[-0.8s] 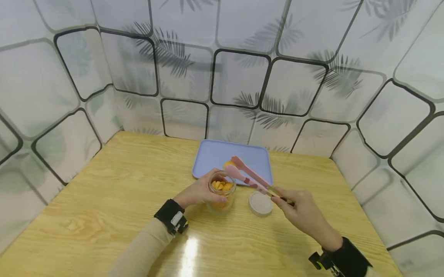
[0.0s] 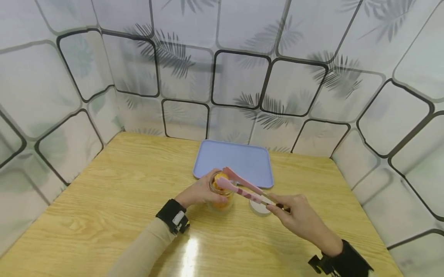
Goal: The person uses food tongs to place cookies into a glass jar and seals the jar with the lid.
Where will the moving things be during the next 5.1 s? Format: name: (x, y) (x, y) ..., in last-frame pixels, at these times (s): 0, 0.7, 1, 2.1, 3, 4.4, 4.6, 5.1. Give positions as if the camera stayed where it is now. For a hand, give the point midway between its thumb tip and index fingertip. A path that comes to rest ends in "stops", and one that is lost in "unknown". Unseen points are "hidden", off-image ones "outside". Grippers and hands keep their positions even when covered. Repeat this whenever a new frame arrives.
pink-tipped food tongs: (255, 195) (255, 196) (263, 187) (302, 187) (299, 190) stops
round white jar lid: (261, 205) (261, 205) (261, 205) (261, 205) (261, 205) (225, 180) (220, 181) (219, 182)
right hand: (265, 201) (265, 202) (274, 197) (308, 193) (295, 191) (223, 178) (217, 181) (214, 185)

